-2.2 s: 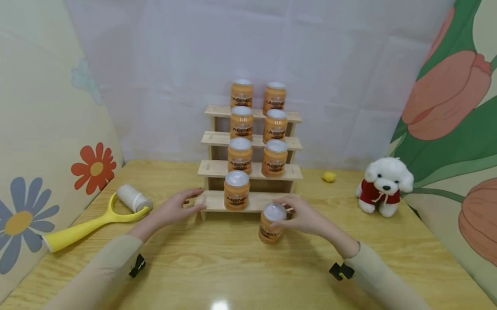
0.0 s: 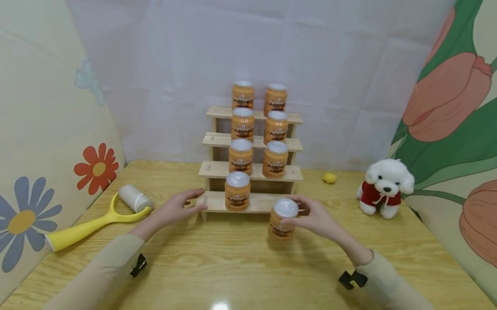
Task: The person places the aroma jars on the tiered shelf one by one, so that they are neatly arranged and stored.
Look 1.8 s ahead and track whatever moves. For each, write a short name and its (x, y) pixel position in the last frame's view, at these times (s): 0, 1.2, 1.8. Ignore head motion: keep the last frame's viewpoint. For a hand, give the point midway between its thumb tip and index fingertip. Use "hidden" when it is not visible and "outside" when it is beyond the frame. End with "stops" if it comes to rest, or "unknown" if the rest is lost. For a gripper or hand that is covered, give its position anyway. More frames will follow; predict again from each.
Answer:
orange aroma jar: (283, 219) (279, 199) (277, 192)
right hand: (267, 208) (265, 186) (266, 184)

